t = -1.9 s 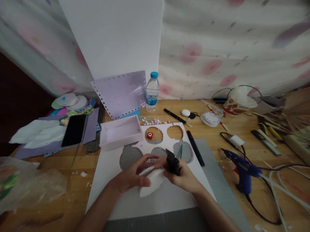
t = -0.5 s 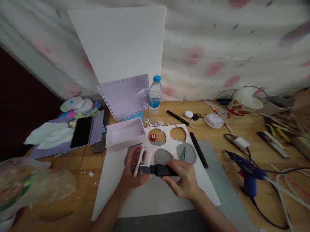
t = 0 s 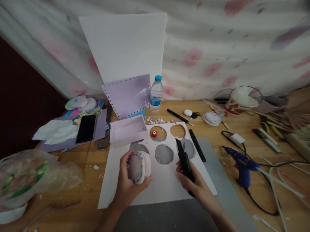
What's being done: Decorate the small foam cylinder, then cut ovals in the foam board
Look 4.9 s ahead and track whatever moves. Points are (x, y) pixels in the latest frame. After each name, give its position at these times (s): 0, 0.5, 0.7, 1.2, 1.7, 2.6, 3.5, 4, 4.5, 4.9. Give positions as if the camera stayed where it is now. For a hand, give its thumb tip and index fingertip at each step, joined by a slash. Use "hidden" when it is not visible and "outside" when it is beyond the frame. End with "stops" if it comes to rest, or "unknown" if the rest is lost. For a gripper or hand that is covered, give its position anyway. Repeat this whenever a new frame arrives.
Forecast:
small decorated white foam cylinder: (139, 167) (151, 169) (151, 168) (146, 156) (146, 158) (147, 160) (153, 167) (146, 169) stops
black utility knife: (185, 165) (173, 164) (169, 162) (172, 151) (159, 154) (159, 154) (173, 154) (186, 154) (183, 153) (171, 151)
left hand: (149, 175)/(133, 152) (153, 194)/(135, 153) (159, 183)/(149, 150) (151, 164)/(151, 146) (153, 168)/(153, 150) (149, 170)/(153, 152) (151, 175)/(158, 156) unknown
right hand: (178, 171)/(177, 164) (162, 167)/(164, 165) (158, 167)/(160, 166) (171, 158)/(171, 159) (162, 169)/(165, 163) (162, 168)/(166, 161) (163, 159)/(167, 163) (172, 152)/(172, 155) (172, 153)/(172, 151) (172, 155)/(170, 149)

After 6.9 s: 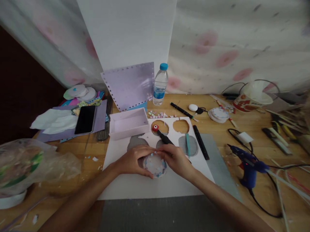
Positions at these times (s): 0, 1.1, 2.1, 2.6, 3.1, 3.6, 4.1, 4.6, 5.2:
small decorated white foam cylinder: (155, 165) (155, 162) (154, 162) (154, 163) (154, 163) (154, 158) (149, 155) (150, 157) (149, 158)
black utility knife: (168, 142) (168, 142) (168, 142) (168, 142) (168, 142) (174, 143) (171, 156) (165, 160) (164, 161)
left hand: (153, 181)/(159, 153) (154, 179)/(157, 144) (153, 182)/(157, 146) unknown
right hand: (159, 152)/(156, 154) (161, 152)/(157, 151) (162, 173)/(156, 169) (173, 164)/(169, 160) (181, 156)/(177, 153) (173, 147)/(174, 143) (172, 165)/(171, 156) (169, 169)/(168, 159) (168, 170)/(167, 160)

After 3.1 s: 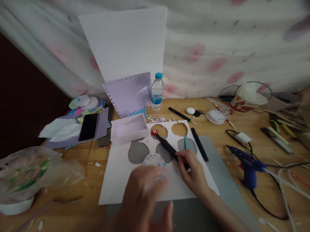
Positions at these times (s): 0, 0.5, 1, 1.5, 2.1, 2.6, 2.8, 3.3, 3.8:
small decorated white foam cylinder: (155, 165) (153, 160) (148, 157) (149, 160) (149, 161) (150, 162) (154, 164) (155, 165) (153, 170)
black utility knife: (171, 150) (172, 145) (169, 161) (165, 165) (165, 167) (174, 161) (177, 159) (176, 160) (183, 153)
right hand: (179, 158)/(175, 155) (173, 150)/(173, 146) (171, 166)/(170, 158) (169, 170)/(167, 161) (168, 172)/(167, 162) unknown

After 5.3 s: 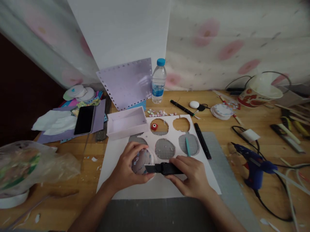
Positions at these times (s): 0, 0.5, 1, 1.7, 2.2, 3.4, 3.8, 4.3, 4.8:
small decorated white foam cylinder: (143, 162) (143, 161) (143, 169) (143, 167) (134, 160) (176, 90) (176, 89) (171, 94) (171, 94)
black utility knife: (165, 169) (177, 151) (183, 150) (192, 148) (169, 145) (164, 148) (164, 147) (167, 150) (174, 145)
shallow lavender rectangular box: (127, 122) (127, 122) (127, 122) (127, 122) (127, 122) (127, 122) (127, 122) (125, 124) (124, 151)
left hand: (151, 171)/(150, 148) (149, 175)/(145, 143) (126, 185)/(134, 173) (147, 175)/(135, 154) (139, 172)/(126, 146) (180, 84)/(177, 82) (181, 85)/(180, 82) (122, 138)/(127, 133) (113, 172)/(125, 167)
right hand: (167, 174)/(169, 163) (178, 155)/(178, 151) unknown

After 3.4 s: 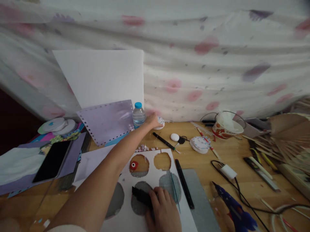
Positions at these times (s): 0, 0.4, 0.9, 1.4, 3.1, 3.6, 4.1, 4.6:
small decorated white foam cylinder: (159, 123) (157, 125) (153, 129) stops
black utility knife: (144, 197) (143, 199) (140, 215) (146, 213) (171, 221) stops
shallow lavender rectangular box: (94, 166) (94, 166) (98, 171) (84, 220) outside stops
tiny white adhesive decoration: hidden hidden hidden hidden (141, 156) outside outside outside
left hand: (162, 120)/(159, 117) (160, 124)/(159, 121) (93, 189)/(101, 181) outside unknown
right hand: (152, 208)/(148, 193) (153, 207)/(148, 195) (152, 206)/(150, 196) (157, 196)/(160, 186) (145, 158)/(142, 158) outside outside outside

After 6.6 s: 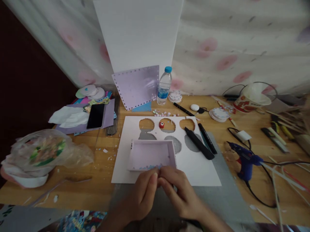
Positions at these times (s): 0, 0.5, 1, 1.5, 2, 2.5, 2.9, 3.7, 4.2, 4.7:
tiny white adhesive decoration: (159, 176) (160, 175) (161, 174) (159, 173) (158, 170) (159, 165) (157, 164) (163, 156) (164, 148) (165, 147)
left hand: (154, 178)/(164, 172) (156, 179)/(167, 174) (160, 179)/(157, 178) (161, 181)/(154, 180) (161, 176)/(156, 177) (158, 170)/(159, 177) (157, 169)/(157, 176) (161, 160)/(162, 166) (166, 151)/(160, 150) (166, 150)/(161, 150)
right hand: (161, 180)/(161, 192) (162, 172)/(164, 188) (166, 172)/(167, 184) (162, 178)/(167, 186) (165, 176)/(168, 182) (165, 175)/(172, 180) (163, 173)/(169, 179) (169, 163)/(172, 168) (170, 149)/(173, 154) (169, 149)/(173, 154)

